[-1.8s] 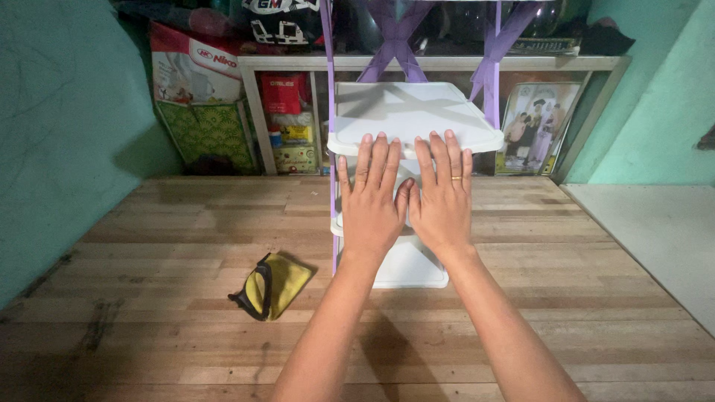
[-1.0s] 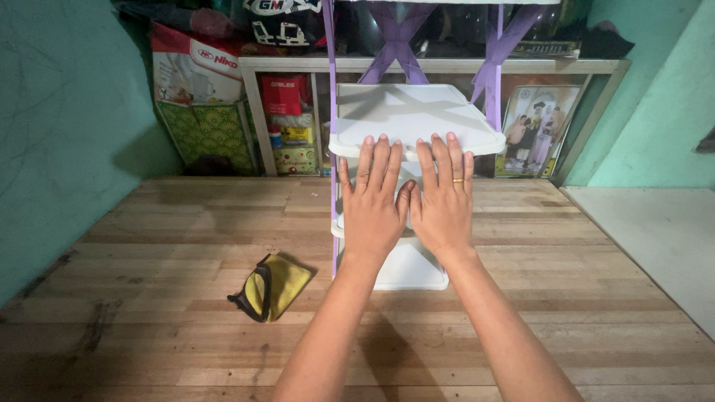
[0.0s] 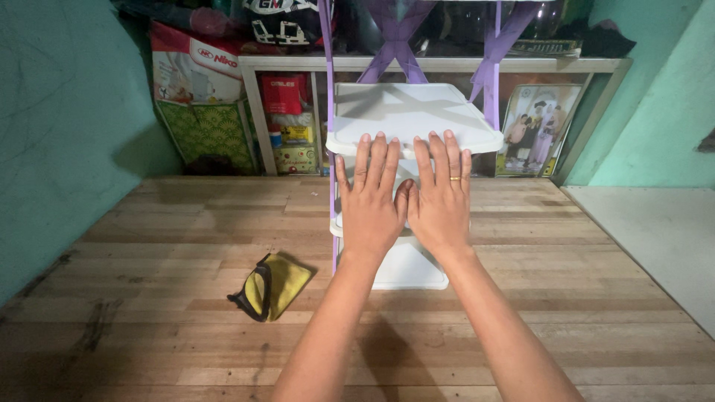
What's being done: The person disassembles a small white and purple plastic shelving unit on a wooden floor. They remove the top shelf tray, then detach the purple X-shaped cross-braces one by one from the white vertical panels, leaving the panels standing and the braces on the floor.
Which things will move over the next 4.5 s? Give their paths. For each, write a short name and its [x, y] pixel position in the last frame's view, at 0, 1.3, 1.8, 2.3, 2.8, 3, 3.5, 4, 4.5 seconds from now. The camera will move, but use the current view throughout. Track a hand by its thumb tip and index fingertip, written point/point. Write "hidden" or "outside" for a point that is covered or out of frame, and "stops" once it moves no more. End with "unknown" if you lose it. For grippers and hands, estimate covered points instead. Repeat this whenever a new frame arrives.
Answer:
white and purple plastic shelving unit: [412, 128] [412, 128] [412, 128] [412, 128] [413, 126] [412, 125] [409, 121] [427, 104] [460, 105]
yellow cloth with black trim: [271, 287] [271, 287] [271, 287] [238, 282] stops
left hand: [407, 182]/[394, 141] [360, 233]/[355, 195] [326, 280]/[306, 254] [299, 271]/[279, 251] [347, 249]/[334, 240] [347, 251]/[333, 240] [337, 249]/[330, 247] [326, 245]/[308, 232] [336, 244]/[330, 235]
right hand: [413, 183]/[418, 140] [404, 230]/[413, 190] [383, 290]/[381, 256] [426, 278]/[444, 252] [422, 264]/[449, 244] [426, 262]/[447, 244] [434, 239]/[488, 207] [442, 218]/[429, 195] [436, 210]/[430, 193]

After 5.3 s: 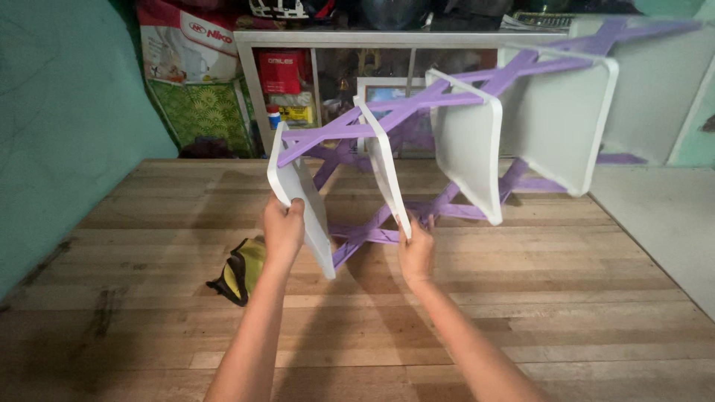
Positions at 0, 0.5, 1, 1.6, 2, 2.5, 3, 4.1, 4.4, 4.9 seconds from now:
white and purple plastic shelving unit: [460, 145] [453, 182] [447, 181] [447, 181] [435, 176] [419, 178] [408, 179] [297, 175] [289, 175] [273, 163]
left hand: [297, 201]/[295, 190] [300, 200]/[297, 190] [284, 199]/[281, 189] [283, 204]/[284, 211] [271, 227]/[269, 224] [339, 230]/[316, 210] [321, 228]/[315, 222] [357, 225]/[339, 205] [356, 230]/[353, 222] [348, 242]/[341, 229]
right hand: [402, 224]/[402, 212] [383, 239]/[384, 235] [411, 245]/[431, 221] [447, 239]/[459, 213] [421, 248]/[440, 211] [501, 223]/[514, 201] [565, 227]/[620, 222] [440, 233]/[458, 213] [435, 244]/[438, 226] [430, 246]/[433, 239]

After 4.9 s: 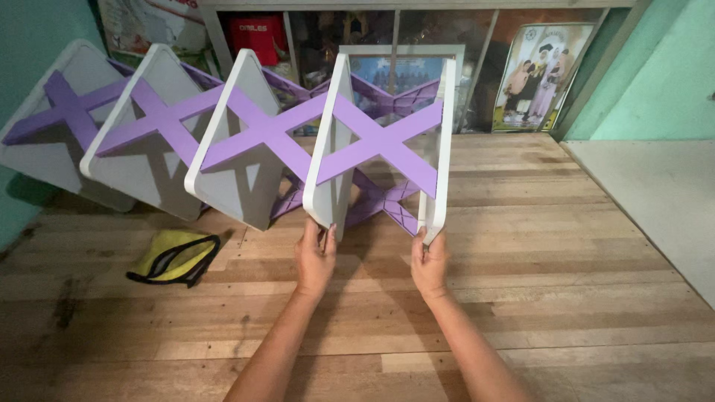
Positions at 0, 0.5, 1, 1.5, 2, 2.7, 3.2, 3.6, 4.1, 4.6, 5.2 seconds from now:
white and purple plastic shelving unit: [240, 143] [243, 142] [241, 137] [240, 137] [231, 146] [214, 175] [203, 183] [197, 185] stops
left hand: [332, 227]/[324, 214] [334, 230]/[321, 211] [334, 232]/[325, 215] [336, 232]/[330, 224] [328, 235]/[330, 228] [381, 279]/[358, 255] [400, 264]/[398, 266] [399, 243]/[386, 231] [408, 242]/[400, 224] [414, 240]/[398, 236] [399, 251]/[386, 225]
right hand: [420, 231]/[424, 224] [419, 239]/[425, 235] [418, 245]/[421, 242] [413, 243]/[429, 237] [404, 252]/[413, 239] [381, 265]/[393, 251] [392, 279]/[393, 263] [382, 285]/[388, 250] [391, 259]/[398, 236] [399, 257]/[398, 238] [407, 260]/[405, 231]

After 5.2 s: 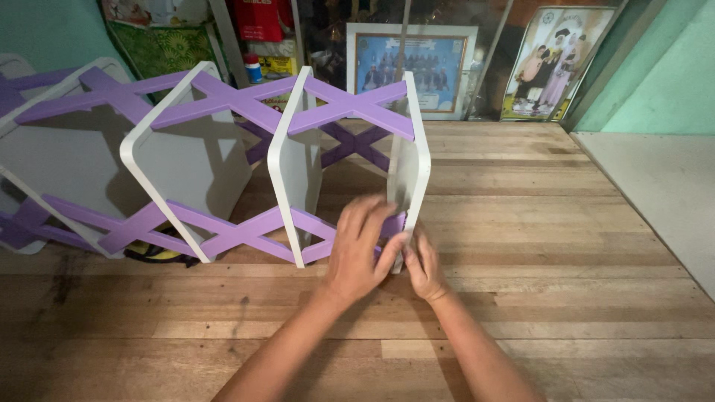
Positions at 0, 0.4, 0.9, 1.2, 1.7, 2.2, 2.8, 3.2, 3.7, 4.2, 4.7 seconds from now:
white and purple plastic shelving unit: [190, 162] [205, 156] [197, 159] [191, 156] [199, 157] [193, 153] [194, 154] [193, 160] [192, 160] stops
left hand: [402, 238]/[390, 211] [390, 271]/[394, 247] [386, 258]/[393, 231] [388, 257]/[393, 234] [407, 250]/[398, 234] [412, 250]/[400, 237] [410, 256]/[394, 240] [401, 258]/[391, 246] [403, 225]/[387, 195] [412, 226]/[402, 207] [398, 202]/[381, 170]
right hand: [409, 247]/[408, 217] [414, 228]/[415, 205] [412, 226]/[407, 225] [415, 231]/[399, 228] [419, 227]/[398, 231] [415, 229]/[404, 228] [411, 230]/[402, 223] [419, 220]/[405, 208] [395, 232]/[411, 200] [402, 235]/[408, 208] [429, 212]/[438, 185]

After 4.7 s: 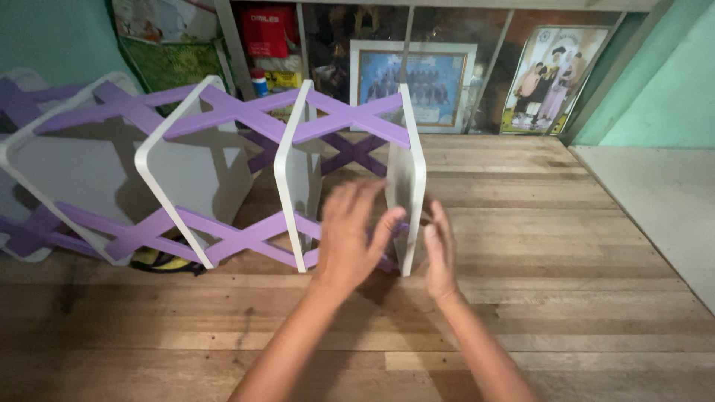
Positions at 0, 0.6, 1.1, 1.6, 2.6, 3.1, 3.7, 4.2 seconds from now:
white and purple plastic shelving unit: [201, 171] [200, 171] [194, 163] [225, 128] [227, 160] [223, 155] stops
left hand: [399, 210]/[383, 180] [294, 106]/[273, 109] [298, 110]/[295, 114] [309, 145]/[306, 147] [302, 218]/[300, 214] [365, 222]/[354, 201] [423, 208]/[412, 187] [428, 211]/[414, 196]
right hand: [429, 221]/[438, 195] [402, 125]/[398, 136] [417, 130]/[411, 113] [428, 171]/[447, 117] [404, 231]/[425, 200] [398, 224]/[424, 197] [396, 217]/[408, 198] [405, 220]/[412, 211]

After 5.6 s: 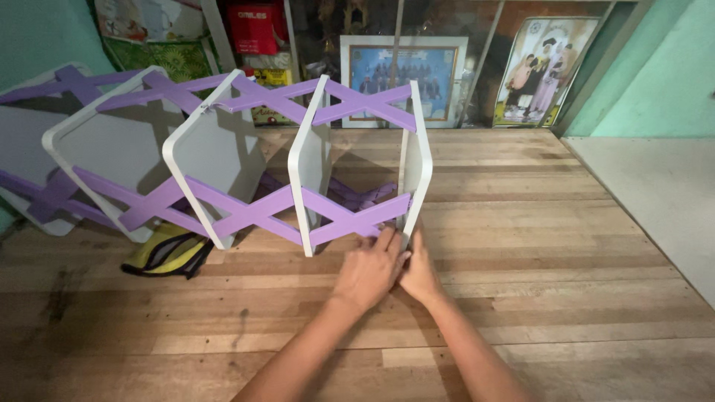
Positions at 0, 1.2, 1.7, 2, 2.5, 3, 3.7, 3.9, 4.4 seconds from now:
white and purple plastic shelving unit: [218, 160] [213, 160] [213, 158] [209, 159] [209, 160] [193, 167] [183, 187] [181, 184] [188, 181]
left hand: [402, 255]/[394, 235] [404, 251]/[391, 244] [401, 231]/[393, 220] [409, 204]/[399, 185] [418, 214]/[412, 192] [411, 234]/[396, 221] [376, 186]/[373, 179] [394, 155]/[390, 146] [410, 161]/[406, 162]
right hand: [398, 248]/[407, 213] [403, 256]/[411, 216] [402, 239]/[430, 201] [396, 224]/[425, 184] [406, 219]/[425, 183] [428, 222]/[433, 182] [402, 155]/[398, 146] [405, 155]/[399, 140] [425, 140]/[403, 146]

